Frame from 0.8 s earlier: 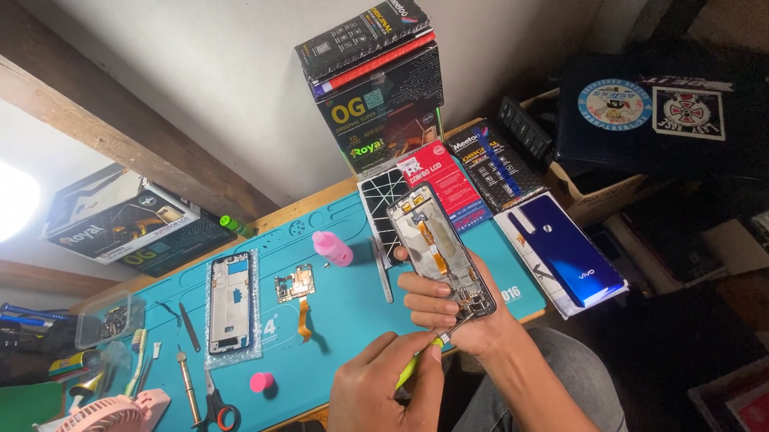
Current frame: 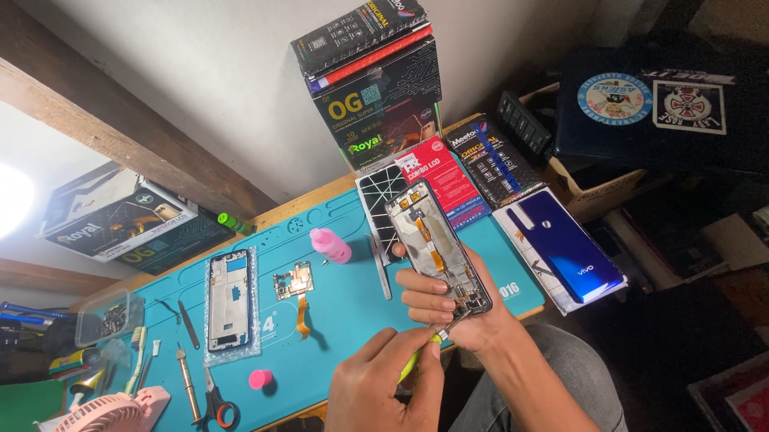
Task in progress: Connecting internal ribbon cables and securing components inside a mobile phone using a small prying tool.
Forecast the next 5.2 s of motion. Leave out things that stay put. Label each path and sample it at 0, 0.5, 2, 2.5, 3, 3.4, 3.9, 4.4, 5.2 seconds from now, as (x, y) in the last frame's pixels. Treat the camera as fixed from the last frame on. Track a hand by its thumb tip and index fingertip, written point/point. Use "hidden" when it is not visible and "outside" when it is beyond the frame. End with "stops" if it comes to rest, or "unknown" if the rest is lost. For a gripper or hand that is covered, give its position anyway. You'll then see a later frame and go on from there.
small screwdriver with lime-green handle: (429, 343) (428, 344) (438, 343) (441, 334) (436, 343) (434, 342) (437, 332) (423, 342) (425, 333)
left hand: (432, 347)/(439, 335) (431, 346)/(438, 334) (450, 347)/(431, 346) (449, 337)/(426, 356) (452, 346)/(437, 324) (451, 347)/(432, 336) (446, 333)/(425, 357) (444, 336)/(426, 349) (439, 340)/(430, 325)

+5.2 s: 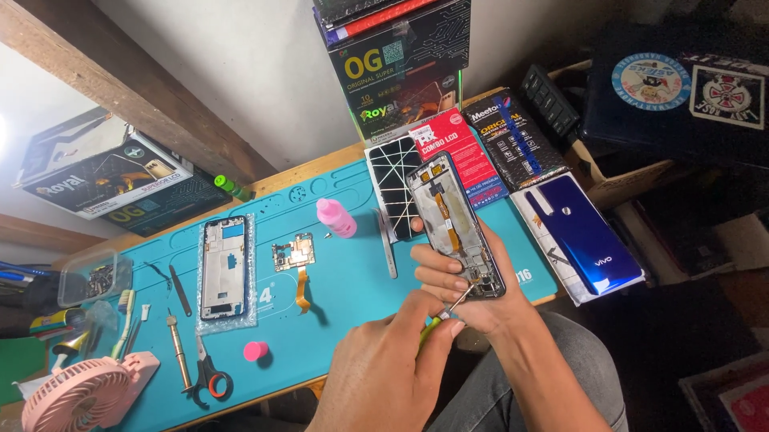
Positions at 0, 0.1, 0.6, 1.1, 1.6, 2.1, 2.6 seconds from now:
small screwdriver with lime-green handle: (437, 320) (440, 317) (461, 302) (468, 305) (465, 300) (458, 302) (440, 295)
left hand: (453, 329)/(442, 312) (455, 325)/(449, 305) (468, 306)/(467, 288) (471, 308)/(470, 292) (463, 313)/(464, 293) (463, 312)/(463, 292) (456, 298)/(455, 283)

